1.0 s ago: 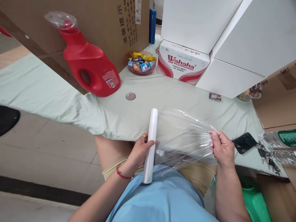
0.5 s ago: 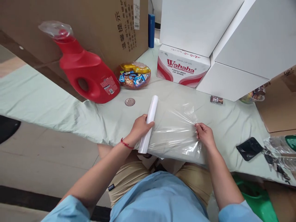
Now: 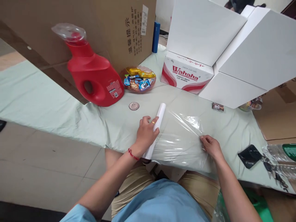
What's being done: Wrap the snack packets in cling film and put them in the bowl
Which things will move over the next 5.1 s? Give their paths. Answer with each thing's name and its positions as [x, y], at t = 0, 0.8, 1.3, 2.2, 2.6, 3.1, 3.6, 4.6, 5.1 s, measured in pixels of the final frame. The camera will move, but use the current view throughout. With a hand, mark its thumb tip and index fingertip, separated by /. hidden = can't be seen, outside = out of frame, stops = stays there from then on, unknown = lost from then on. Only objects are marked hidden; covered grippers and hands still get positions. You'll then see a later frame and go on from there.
clear cling film sheet: [181, 139] [175, 144] [175, 144] [175, 144] [175, 144] [175, 144] [177, 142] stops
pink plastic bowl: [138, 81] [138, 82] [173, 88] [176, 81] [148, 86] stops
bunch of assorted snack packets: [138, 80] [138, 81] [173, 89] [194, 104] stops
left hand: [156, 128]/[157, 119] [157, 132]/[160, 124] [157, 131]/[159, 123] [157, 132]/[160, 125] [157, 133]/[160, 125] [157, 133]/[159, 124] [153, 130]/[154, 123] [155, 128]/[147, 128] [156, 127]/[148, 126]

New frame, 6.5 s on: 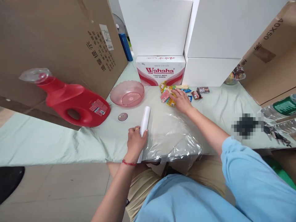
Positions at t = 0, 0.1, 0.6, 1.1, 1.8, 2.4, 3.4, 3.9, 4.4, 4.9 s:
cling film roll: [143, 134] [143, 135] [142, 135] [143, 133] [142, 134] [140, 134] [136, 139] [133, 141] [119, 138] [104, 135]
yellow snack packet: [172, 100] [172, 102] [185, 112] [170, 123] [170, 129] [174, 129] stops
left hand: [145, 130]/[140, 128] [145, 133]/[139, 128] [143, 135]/[139, 130] [144, 135]/[140, 129] [144, 135]/[140, 129] [144, 126]/[139, 128] [137, 128]/[135, 131] [135, 130]/[133, 133] unknown
right hand: [176, 100]/[169, 96] [176, 100]/[171, 98] [186, 116]/[186, 113] [173, 127]/[171, 120] [171, 137]/[168, 126] [149, 131]/[149, 121] [144, 132]/[146, 121] [144, 131]/[147, 120] [145, 130]/[149, 121] [146, 129]/[148, 121]

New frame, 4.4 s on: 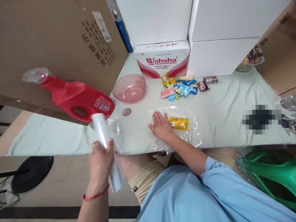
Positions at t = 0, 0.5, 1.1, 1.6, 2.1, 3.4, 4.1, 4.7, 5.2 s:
cling film roll: [124, 131] [110, 128] [106, 132] stops
right hand: [148, 124]/[152, 114] [149, 123]/[152, 115] [151, 123]/[152, 114] [152, 121]/[153, 111] [154, 114]/[152, 109] [186, 110]/[187, 113] [183, 107]/[189, 106] [187, 105]/[190, 107] [190, 110]/[193, 109]

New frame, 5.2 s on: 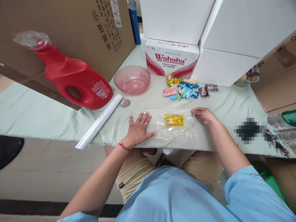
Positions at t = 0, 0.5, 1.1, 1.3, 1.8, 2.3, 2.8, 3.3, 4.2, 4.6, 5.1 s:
clear cling film sheet: [173, 126] [173, 126] [173, 126] [172, 126] [172, 127] [172, 127] [168, 119] [169, 118] [172, 115] [170, 116] [169, 118]
left hand: [155, 132]/[152, 116] [155, 136]/[151, 116] [156, 135]/[151, 116] [154, 128]/[152, 116] [146, 126]/[148, 116] [156, 144]/[158, 134] [146, 128]/[147, 130] [147, 115]/[147, 117] [168, 123]/[171, 117] [170, 126]/[174, 118] [170, 126]/[174, 119]
right hand: [190, 112]/[192, 112] [191, 113]/[194, 115] [165, 142]/[162, 134] [166, 145]/[161, 145] [164, 147]/[162, 148] [163, 143]/[162, 144] [181, 134]/[178, 132] [189, 112]/[187, 114] [186, 127]/[183, 119] [196, 131]/[191, 129] [171, 109]/[171, 102]

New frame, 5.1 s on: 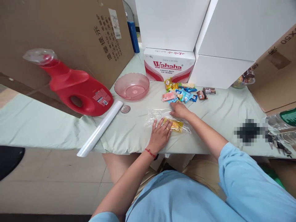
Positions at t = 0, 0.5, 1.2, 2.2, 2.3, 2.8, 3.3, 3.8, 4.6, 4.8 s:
clear cling film sheet: [169, 122] [169, 123] [168, 123] [165, 122] [164, 122] [166, 122] [170, 123] [173, 127] [166, 126] [163, 126]
left hand: [170, 130]/[173, 123] [171, 131]/[173, 123] [158, 128]/[162, 122] [149, 111]/[147, 111] [145, 112]/[142, 112] [160, 118]/[156, 115] [163, 123]/[165, 120] [169, 134]/[175, 128] [169, 136]/[177, 130] [168, 136]/[175, 131]
right hand: [170, 113]/[170, 107] [174, 124]/[173, 124] [173, 131]/[166, 124] [173, 131]/[165, 125] [173, 131]/[165, 126] [173, 132]/[165, 127] [173, 135]/[166, 129] [190, 133]/[186, 133] [176, 124]/[177, 126] [173, 126]/[170, 126]

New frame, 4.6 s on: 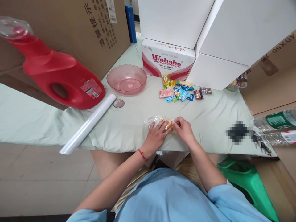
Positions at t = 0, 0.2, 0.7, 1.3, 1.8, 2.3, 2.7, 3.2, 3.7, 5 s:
clear cling film sheet: [161, 124] [159, 123] [160, 124] [168, 122] [165, 122] [188, 136] [189, 144] [214, 113] [214, 93] [214, 93]
yellow snack packet: [166, 125] [164, 124] [165, 124] [168, 122] [165, 122] [188, 136] [189, 144] [214, 113] [214, 93] [214, 93]
left hand: [164, 133]/[173, 129] [164, 134]/[171, 129] [152, 120]/[146, 117] [173, 122]/[176, 124] [177, 130]/[173, 123] [179, 125]/[179, 126] [182, 137]/[185, 137] [155, 130]/[154, 125] [145, 133]/[148, 124] [139, 132]/[142, 129]
right hand: [173, 123]/[173, 124] [169, 124]/[166, 124] [167, 137]/[165, 125] [167, 137]/[162, 126] [184, 138]/[179, 137] [201, 133]/[191, 124] [188, 138]/[184, 134] [215, 109]/[215, 110] [217, 90]/[217, 90] [190, 101]/[188, 102]

